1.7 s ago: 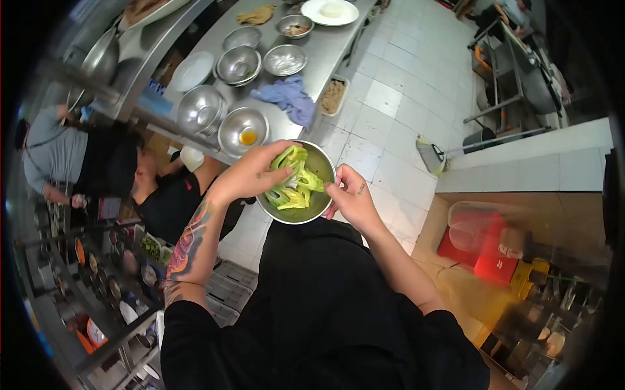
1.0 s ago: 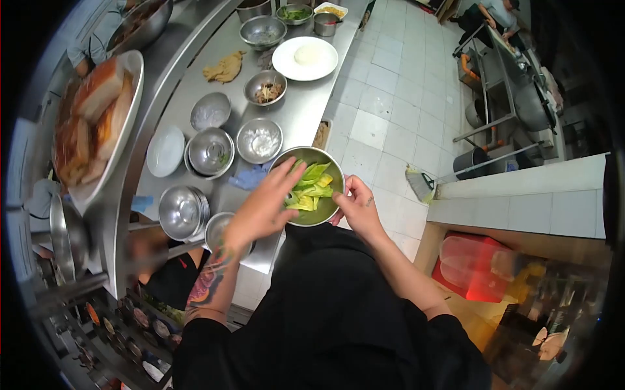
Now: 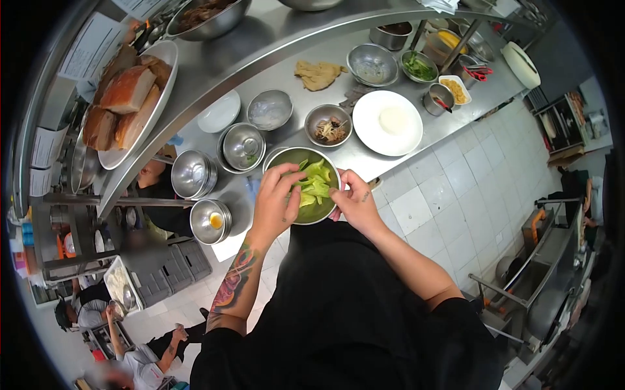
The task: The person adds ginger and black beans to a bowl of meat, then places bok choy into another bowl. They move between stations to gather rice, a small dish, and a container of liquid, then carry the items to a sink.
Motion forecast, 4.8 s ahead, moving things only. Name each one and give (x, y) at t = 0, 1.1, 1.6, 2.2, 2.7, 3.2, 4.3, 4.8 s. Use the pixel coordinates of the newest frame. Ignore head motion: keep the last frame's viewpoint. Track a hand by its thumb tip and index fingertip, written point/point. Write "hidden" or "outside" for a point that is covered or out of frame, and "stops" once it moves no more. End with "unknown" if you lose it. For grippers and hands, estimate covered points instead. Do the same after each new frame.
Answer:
steel bowl of bok choy: (302, 185) (284, 200) (333, 198) (451, 197) (487, 160) (511, 128) (542, 125) (540, 128)
yellowish bok choy leaf: hidden (290, 192) (334, 194) (495, 192) (506, 163) (517, 124) (552, 123) (573, 129)
left hand: (298, 189)/(304, 175) (254, 200)/(266, 193) (301, 198)/(311, 192) (434, 185)/(430, 181) (478, 144)/(471, 145) (504, 116)/(501, 117) (540, 118)/(534, 118) (539, 124)/(533, 125)
right hand: (332, 190)/(341, 188) (292, 206)/(286, 197) (342, 203)/(342, 204) (494, 195)/(487, 195) (505, 163)/(506, 156) (517, 131)/(519, 128) (553, 125)/(552, 119) (574, 130)/(574, 125)

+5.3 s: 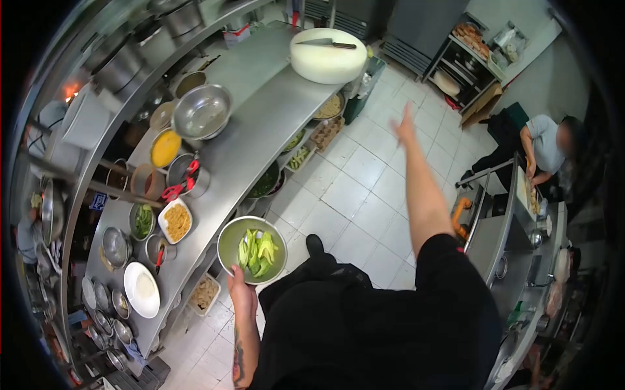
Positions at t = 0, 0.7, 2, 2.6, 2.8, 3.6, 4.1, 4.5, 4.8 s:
steel bowl of bok choy: (252, 251) outside (103, 385) (89, 365) (87, 361) (85, 355) (89, 361) (90, 368) (109, 382)
green bok choy piece: hidden hidden hidden hidden hidden hidden (66, 336) (78, 364) (115, 386)
left hand: (233, 266)/(238, 258) outside (102, 387)/(103, 383) (66, 338)/(65, 336) (64, 335)/(64, 335) (65, 331)/(65, 329) (64, 337)/(63, 334) (79, 365)/(75, 360) (103, 385)/(98, 380)
right hand: (389, 127)/(407, 111) (245, 308)/(245, 305) (104, 385)/(100, 377) (92, 365)/(92, 359) (91, 362)/(92, 357) (89, 356)/(90, 350) (93, 362)/(91, 355) (93, 370)/(91, 363) (113, 383)/(113, 379)

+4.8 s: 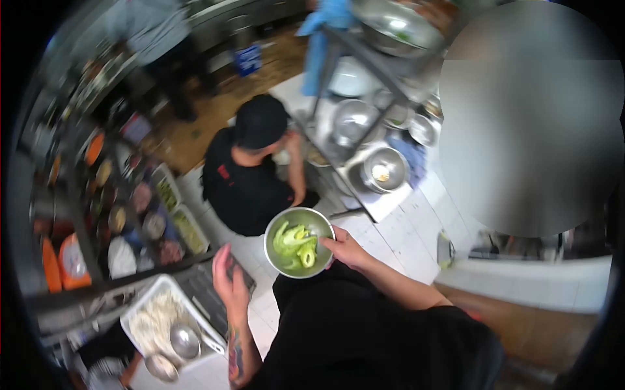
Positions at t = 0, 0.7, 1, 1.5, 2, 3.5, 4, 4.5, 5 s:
steel bowl of bok choy: (300, 243) (453, 140) (450, 133) (454, 135) (446, 127) (445, 115) stops
nested steel bowls with green scraps: (394, 111) (394, 111) (394, 111) (394, 111) (394, 111) (395, 108) (402, 111) (435, 205) (430, 185)
steel bowl with cloudy film: hidden (398, 89) (398, 89) (398, 89) (398, 89) (398, 89) (398, 89) (418, 130) (412, 126)
left hand: (236, 269)/(229, 249) (412, 199)/(414, 189) (459, 171)/(458, 163) (422, 107)/(414, 102) (435, 112)/(428, 108) (391, 120)/(379, 127) (399, 127)/(390, 128) (445, 211)/(433, 212) (432, 196)/(424, 197)
right hand: (322, 241)/(316, 232) (455, 150)/(452, 152) (458, 147)/(451, 152) (460, 147)/(462, 151) (450, 129)/(452, 133) (452, 124)/(449, 128) (423, 91)/(423, 88) (415, 112)/(408, 108) (425, 116)/(413, 108)

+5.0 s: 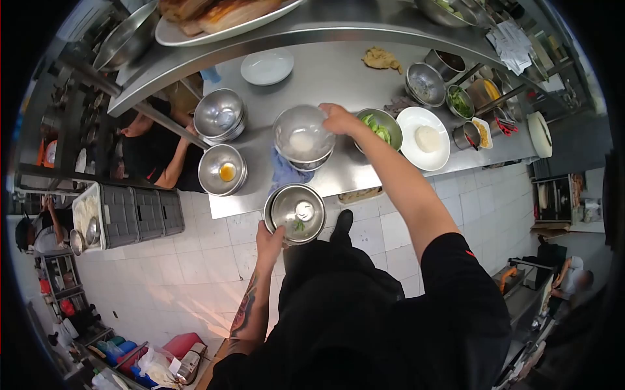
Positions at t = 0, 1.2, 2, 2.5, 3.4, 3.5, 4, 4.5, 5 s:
steel bowl of bok choy: (378, 132) (321, 115) hidden hidden hidden hidden (306, 120) stops
nested steel bowls with green scraps: (295, 214) (313, 235) (520, 229) (521, 294) (521, 323) (521, 323) hidden hidden hidden
steel bowl with cloudy film: (304, 134) (302, 228) (515, 224) (521, 297) (522, 324) (522, 324) hidden hidden hidden
steel bowl with white residue: (306, 145) (305, 231) (515, 225) (520, 295) (522, 323) (522, 323) hidden hidden hidden
left hand: (282, 227)/(276, 223) (308, 247)/(305, 240) (518, 225)/(518, 219) (538, 289)/(537, 286) (487, 230)/(483, 227) (480, 242)/(475, 239) (446, 283)/(433, 284) (421, 284)/(411, 288) (364, 184)/(347, 184)
right hand: (325, 124)/(318, 110) (333, 127)/(338, 130) (530, 252)/(528, 248) (531, 305)/(529, 306) (513, 325)/(511, 325) (514, 323)/(513, 323) (516, 263)/(514, 266) (461, 186)/(452, 178) (434, 154)/(427, 148)

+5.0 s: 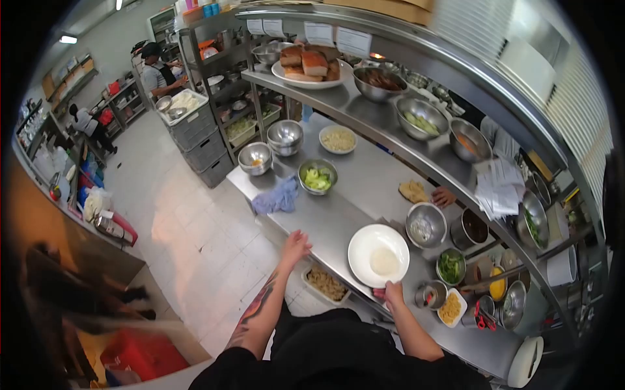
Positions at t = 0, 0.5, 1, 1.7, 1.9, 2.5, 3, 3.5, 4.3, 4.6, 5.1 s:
steel bowl of bok choy: (317, 176) (323, 167) (327, 159) stops
round white plate with rice: (378, 255) (338, 221) (320, 201) stops
small square white dish: hidden hidden hidden hidden hidden hidden hidden hidden (378, 309) (371, 268) (382, 259)
left hand: (305, 236)/(300, 233) (318, 176)/(316, 177) (276, 200)/(279, 191) (243, 143)/(246, 140) (268, 137)/(272, 134) (265, 184)/(271, 182) (239, 224)/(243, 223) (257, 245)/(261, 244) (355, 278)/(361, 275) (353, 259)/(360, 254) (350, 270)/(347, 263)
right hand: (386, 283)/(386, 277) (332, 249)/(334, 248) (315, 229)/(312, 228) (265, 198)/(269, 191) (257, 202)/(263, 194) (345, 301)/(342, 304) (389, 301)/(385, 303) (386, 298)/(385, 298) (375, 326)/(381, 324) (374, 284)/(378, 283) (523, 278)/(518, 271)

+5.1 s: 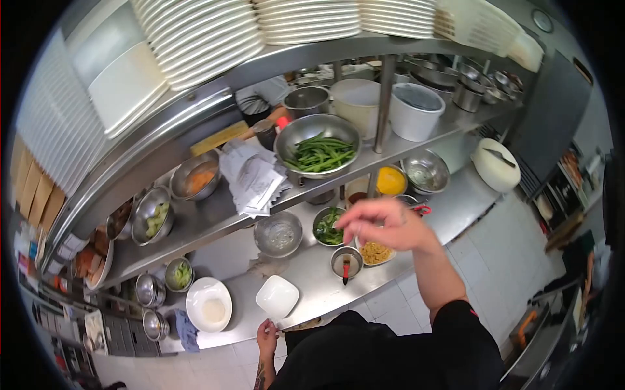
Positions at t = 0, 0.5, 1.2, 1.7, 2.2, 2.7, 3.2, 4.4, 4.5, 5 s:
small metal cup: (265, 133) (261, 132) (300, 294) (282, 289) (287, 288) stops
left hand: (272, 324)/(268, 320) (263, 340)/(256, 334) (259, 339)/(254, 329) (275, 322)/(263, 311) (241, 368)/(234, 365) (192, 350)/(181, 340) (195, 344)/(187, 337) outside outside outside
right hand: (349, 228)/(339, 225) (266, 149)/(257, 127) (298, 306)/(282, 269) (283, 299)/(275, 279) (270, 344)/(260, 329) (259, 346)/(254, 329) (261, 345)/(256, 330) (331, 289)/(331, 288) (331, 291)/(331, 290) (335, 293)/(334, 292)

